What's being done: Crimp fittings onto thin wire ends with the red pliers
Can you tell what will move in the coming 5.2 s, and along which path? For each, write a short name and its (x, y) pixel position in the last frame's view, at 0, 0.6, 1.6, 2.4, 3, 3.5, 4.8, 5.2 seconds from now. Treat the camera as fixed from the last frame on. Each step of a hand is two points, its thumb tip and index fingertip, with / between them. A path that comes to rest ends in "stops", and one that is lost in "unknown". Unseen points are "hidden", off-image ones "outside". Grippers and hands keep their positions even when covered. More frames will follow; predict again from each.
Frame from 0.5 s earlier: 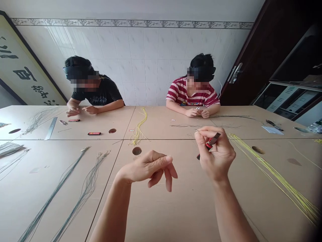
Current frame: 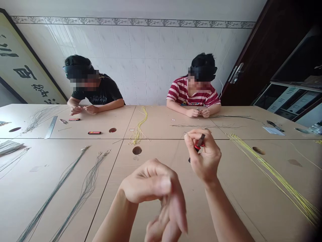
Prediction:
red and black pliers: (199, 143) (180, 158) (184, 154) (182, 155) (182, 155) (183, 151) (187, 162) (187, 162)
thin wire with small metal fitting: (185, 132) (166, 145) (171, 142) (168, 143) (167, 145) (161, 143) (170, 150) (170, 150)
left hand: (170, 178)/(176, 231) (125, 125)/(142, 116) (168, 142)/(172, 148) (165, 143)/(164, 149) (164, 145)/(162, 150) (160, 144)/(158, 147) (162, 152)/(163, 156) (163, 153)/(165, 157)
right hand: (188, 138)/(189, 143) (171, 149)/(168, 152) (175, 145)/(174, 147) (172, 146)/(171, 148) (172, 147)/(170, 149) (181, 140)/(173, 144) (191, 172)/(193, 172) (192, 172)/(195, 173)

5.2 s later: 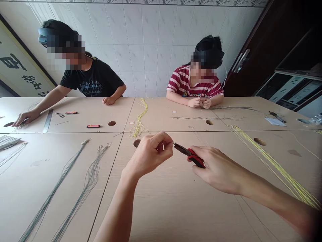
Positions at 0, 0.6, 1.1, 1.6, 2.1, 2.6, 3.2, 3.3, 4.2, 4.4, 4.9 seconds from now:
red and black pliers: (191, 155) (193, 156) (194, 156) (195, 156) (200, 158) (201, 160) (196, 163) (196, 164) (209, 165) (198, 166) (180, 160)
thin wire with small metal fitting: (174, 143) (175, 144) (176, 145) (177, 146) (179, 149) (181, 151) (173, 158) (173, 158) (140, 153) (148, 158) (162, 161)
left hand: (166, 146)/(168, 150) (166, 147)/(169, 150) (167, 148)/(170, 151) (167, 148)/(172, 152) (173, 152)/(176, 148) (159, 139)/(157, 151) (159, 136)/(153, 146) (160, 136)/(152, 146) (139, 136)/(132, 143) (137, 137)/(132, 142) (148, 135)/(142, 145)
right hand: (195, 165)/(199, 165) (196, 166)/(199, 167) (197, 166)/(201, 167) (198, 166)/(202, 168) (206, 165)/(213, 168) (209, 167)/(214, 170) (202, 165)/(205, 170) (203, 166)/(204, 171) (213, 170)/(216, 174) (205, 172)/(208, 174) (166, 160)/(171, 166)

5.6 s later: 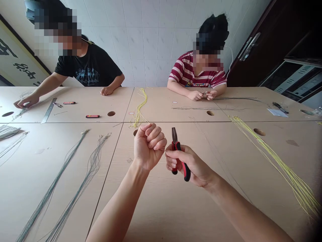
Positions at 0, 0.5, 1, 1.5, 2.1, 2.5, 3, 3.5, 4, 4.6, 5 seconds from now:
red and black pliers: (177, 151) (198, 147) (200, 150) (202, 149) (204, 149) (204, 147) (195, 156) (202, 154) (202, 152) stops
thin wire with small metal fitting: (166, 151) (175, 144) (177, 144) (182, 143) stops
left hand: (152, 125)/(144, 137) (156, 125)/(157, 137) (165, 127)/(160, 129) (179, 143)/(177, 148) (180, 144)/(178, 149) (183, 144)/(181, 147) (181, 143)/(178, 150) (179, 143)/(181, 148) (179, 144)/(179, 149) (181, 147)/(181, 148) (178, 146)/(180, 150)
right hand: (165, 151)/(173, 158) (182, 146)/(187, 154) (184, 146)/(187, 153) (185, 145)/(187, 150) (188, 145)/(190, 152) (186, 145)/(190, 153) (191, 148)/(186, 154) (191, 147)/(189, 153) (189, 148)/(189, 153) (187, 146)/(190, 153) (186, 146)/(189, 153)

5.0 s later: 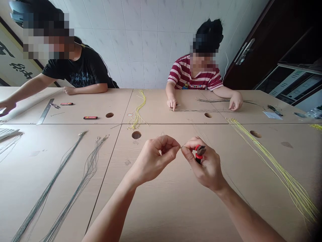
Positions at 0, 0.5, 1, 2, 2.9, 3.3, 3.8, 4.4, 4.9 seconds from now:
red and black pliers: (200, 153) (190, 170) (201, 156) (203, 153) (200, 158) (204, 156) (204, 156) (203, 156) (198, 150)
thin wire with small metal fitting: (181, 147) (179, 154) (181, 150) (183, 149) (182, 151) (184, 149) (183, 149) (184, 150) (180, 152)
left hand: (176, 148)/(178, 153) (178, 155)/(176, 159) (178, 153)/(179, 151) (178, 150)/(178, 154) (180, 148)/(178, 156) (178, 148)/(181, 151) (177, 148)/(177, 153) (181, 150)/(179, 155) (177, 149)/(174, 155)
right hand: (184, 149)/(187, 156) (190, 154)/(181, 159) (186, 153)/(190, 158) (187, 150)/(190, 158) (189, 152)/(189, 159) (189, 151)/(191, 157) (187, 151)/(190, 157) (186, 152)/(189, 157) (192, 150)/(192, 151)

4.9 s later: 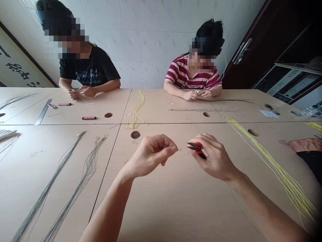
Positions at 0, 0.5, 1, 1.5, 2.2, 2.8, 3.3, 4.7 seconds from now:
red and black pliers: (197, 149) (202, 177) (201, 180) (201, 181) (207, 175) (200, 175) (192, 177) (194, 177)
thin wire with small metal fitting: (179, 150) (176, 166) (176, 170) (176, 169) (178, 161) (176, 159) (171, 164) (174, 160)
left hand: (176, 147)/(174, 153) (172, 165)/(171, 168) (172, 169)/(172, 172) (172, 170)/(173, 173) (167, 162)/(166, 165) (168, 132)/(163, 142) (169, 136)/(165, 145) (167, 134)/(167, 149)
right hand: (191, 149)/(191, 150) (201, 195)/(204, 197) (204, 199)/(205, 204) (202, 198)/(207, 205) (206, 192)/(209, 198) (190, 187)/(203, 183) (188, 190)/(199, 185) (188, 190)/(199, 185)

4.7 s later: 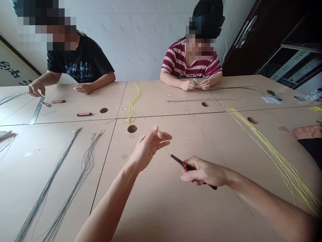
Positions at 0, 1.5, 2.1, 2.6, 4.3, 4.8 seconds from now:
red and black pliers: (189, 168) (192, 169) (192, 148) (192, 150) hidden (239, 157)
thin wire with small metal fitting: (168, 152) (172, 153) (174, 148) (174, 151) hidden hidden
left hand: (160, 127)/(161, 141) (171, 149)/(169, 154) (172, 147)/(169, 156) (176, 148)/(171, 155) outside (190, 169)/(191, 175)
right hand: (182, 180)/(193, 175) (190, 184)/(200, 179) (176, 151)/(174, 148) (175, 152)/(175, 153) unknown

